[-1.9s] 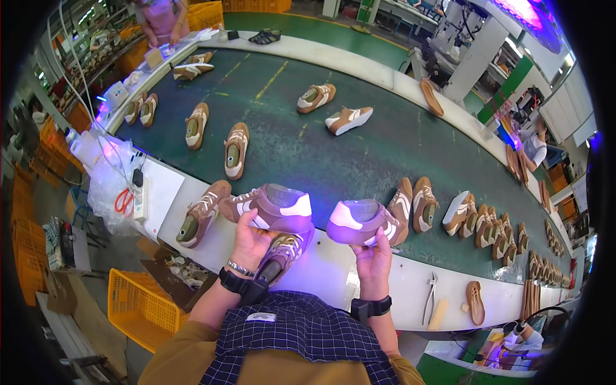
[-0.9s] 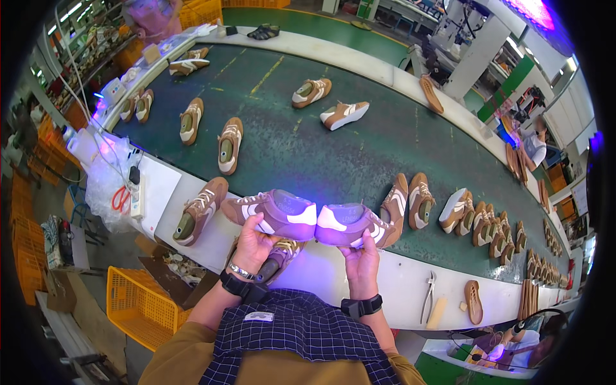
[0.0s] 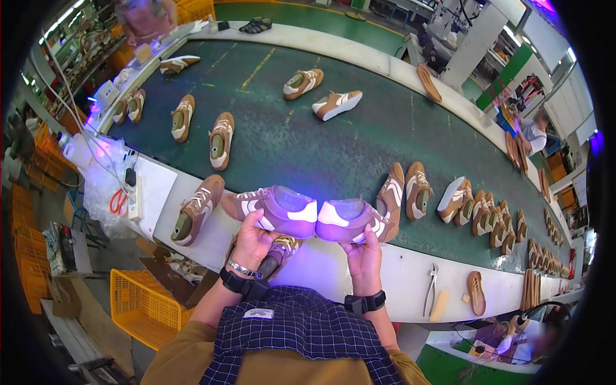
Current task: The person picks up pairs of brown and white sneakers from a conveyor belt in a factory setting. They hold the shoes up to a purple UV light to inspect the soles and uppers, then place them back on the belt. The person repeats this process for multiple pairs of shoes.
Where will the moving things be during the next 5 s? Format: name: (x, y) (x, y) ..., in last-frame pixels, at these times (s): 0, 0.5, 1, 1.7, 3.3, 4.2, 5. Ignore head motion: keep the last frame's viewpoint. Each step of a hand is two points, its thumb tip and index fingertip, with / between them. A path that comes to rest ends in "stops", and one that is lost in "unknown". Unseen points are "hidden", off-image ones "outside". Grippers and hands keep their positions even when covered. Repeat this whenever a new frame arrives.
brown and white sneaker: (269, 210) (273, 211) (274, 210) (281, 212) (249, 247) stops
brown and white sneaker: (354, 221) (355, 222) (356, 222) (366, 226) (351, 261) (371, 238) (382, 239)
brown and white sneaker: (279, 253) (279, 253) (279, 253) (279, 253) (303, 252) (325, 247) (307, 232)
left hand: (261, 211)/(268, 201) (261, 212)/(268, 202) (262, 213)/(270, 205) (269, 215)/(274, 204) (291, 278)/(283, 252) (308, 240)/(325, 230) (287, 230)/(312, 211)
right hand: (371, 225)/(360, 219) (369, 227)/(360, 220) (370, 226)/(360, 220) (375, 229)/(370, 222) (366, 265)/(353, 260) (387, 249)/(369, 234) (393, 255)/(384, 227)

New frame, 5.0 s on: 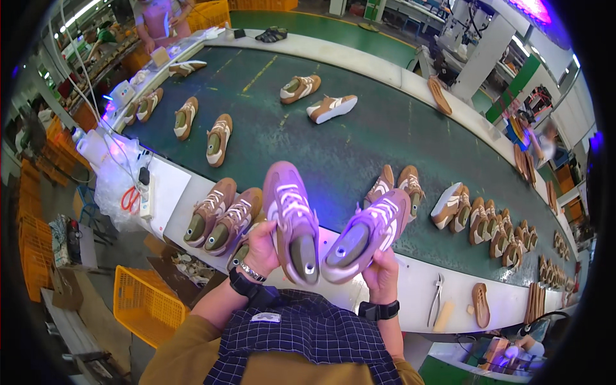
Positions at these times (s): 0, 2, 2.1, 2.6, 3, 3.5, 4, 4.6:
brown and white sneaker: (369, 236) (378, 241) (379, 248) (382, 294) stops
brown and white sneaker: (292, 222) (288, 223) (290, 225) (318, 246) (349, 247) (351, 261) (336, 289) (350, 312)
left hand: (274, 221)/(301, 206) (281, 225)/(287, 212) (281, 234)/(291, 216) (304, 253)/(323, 231) (308, 235)/(337, 217) (334, 242)/(343, 217) (311, 290)/(356, 269) (345, 345)/(361, 323)
right hand: (378, 252)/(372, 226) (380, 249)/(381, 236) (386, 258)/(383, 242) (358, 287)/(369, 251) (370, 280)/(335, 264) (381, 262)/(336, 265) (361, 272)/(339, 263) (343, 307)/(329, 289)

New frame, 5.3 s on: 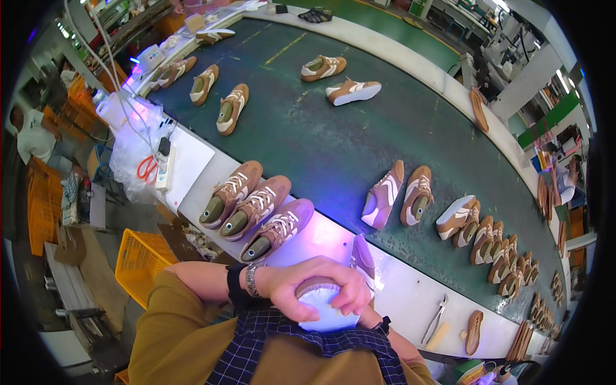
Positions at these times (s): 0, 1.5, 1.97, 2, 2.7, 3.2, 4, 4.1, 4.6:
brown and white sneaker: (323, 303) (351, 268) (349, 264) (349, 264) (344, 273) (346, 278) (341, 275) stops
beige rubber pad: (438, 336) hidden hidden hidden (394, 248) (393, 252) (367, 242) (362, 242) (368, 256)
left hand: (316, 322)/(336, 307) (353, 261)/(362, 246) (352, 260)/(363, 237) (351, 259)/(363, 236) (342, 275)/(366, 247) (348, 279)/(370, 252) (337, 295)/(347, 248) (334, 295)/(346, 253) (327, 297)/(356, 247)
right hand: (320, 304)/(312, 282) (438, 324)/(448, 328) (458, 323)/(457, 328) (463, 321)/(460, 325) (412, 249)/(379, 223) (408, 264)/(378, 211) (374, 249)/(357, 221) (372, 248)/(354, 221) (411, 269)/(361, 201)

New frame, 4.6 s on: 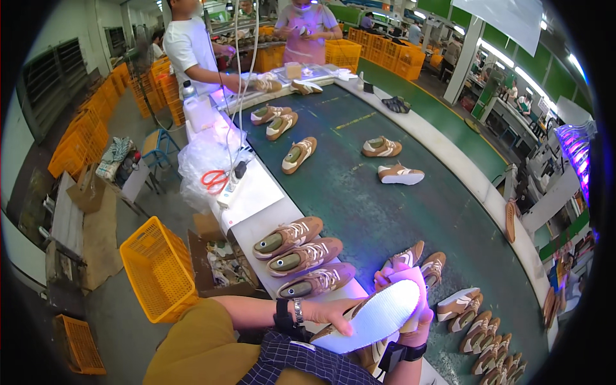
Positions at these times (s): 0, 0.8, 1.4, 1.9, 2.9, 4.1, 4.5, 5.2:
brown and white sneaker: (369, 317) (363, 333) (364, 332) (367, 339) (356, 347) (372, 331) (374, 334) (367, 342)
beige rubber pad: (412, 294) (403, 309) (398, 309) (399, 315) (392, 323) (408, 315) (412, 333) (403, 341)
left hand: (350, 336)/(380, 308) (336, 349)/(369, 333) (325, 351)/(363, 343) (322, 356)/(362, 349) (298, 361)/(337, 362) (347, 345)/(367, 322) (343, 354)/(371, 328) (329, 362)/(369, 342)
right hand: (430, 317)/(402, 268) (395, 333)/(383, 298) (394, 336)/(379, 298) (400, 345)/(386, 312) (401, 343)/(380, 309) (434, 295)/(408, 284) (423, 304)/(395, 296) (399, 323)/(390, 313)

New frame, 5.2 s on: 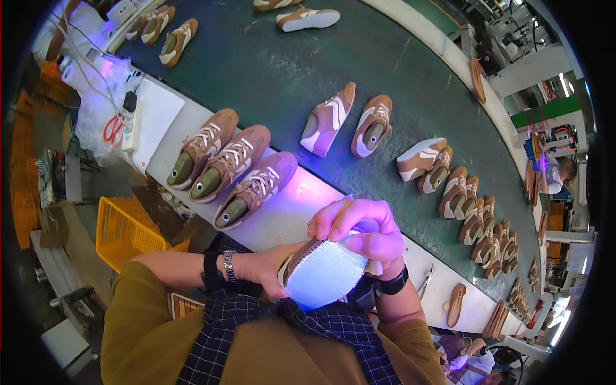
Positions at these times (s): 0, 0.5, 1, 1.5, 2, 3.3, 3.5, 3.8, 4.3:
brown and white sneaker: (322, 272) (330, 272) (338, 258) (337, 272) (336, 273) (341, 237) (360, 216) (377, 225) (389, 201)
beige rubber pad: (371, 260) (379, 262) (369, 218) (366, 271) (370, 268) (402, 258) stops
left hand: (291, 301)/(332, 255) (292, 302)/(335, 258) (307, 284)/(337, 239) (309, 298)/(341, 248) (301, 303)/(342, 263) (318, 274)/(349, 221) (330, 250)/(355, 185) (351, 240)/(403, 202) (383, 209)/(426, 178)
right hand: (354, 249)/(336, 237) (365, 244)/(350, 239) (408, 209)/(356, 189) (369, 223)/(349, 231) (373, 239)/(345, 231) (410, 208)/(411, 196) (402, 250)/(412, 243) (377, 256)/(411, 229) (413, 174)/(395, 162)

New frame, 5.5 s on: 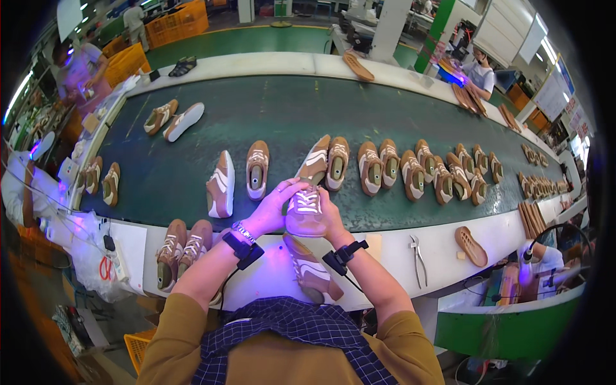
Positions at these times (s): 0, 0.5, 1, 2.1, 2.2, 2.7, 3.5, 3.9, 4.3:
brown and white sneaker: (306, 210) (303, 217) (312, 228) (339, 263) (353, 266) (461, 262) (502, 241) (495, 242) (495, 242)
left hand: (302, 216)/(305, 186) (305, 228)/(308, 194) (306, 229)/(317, 205) (315, 289)/(349, 235) (323, 283)/(355, 234) (270, 221)/(274, 212) (217, 219)/(219, 215) (221, 225)/(223, 221) (206, 209)/(202, 204)
right hand: (304, 210)/(310, 189) (301, 219)/(311, 192) (322, 217)/(332, 188) (363, 278)/(323, 257) (366, 292)/(329, 268) (433, 262)/(427, 255) (492, 236)/(492, 239) (394, 229)/(393, 223) (325, 233)/(323, 228)

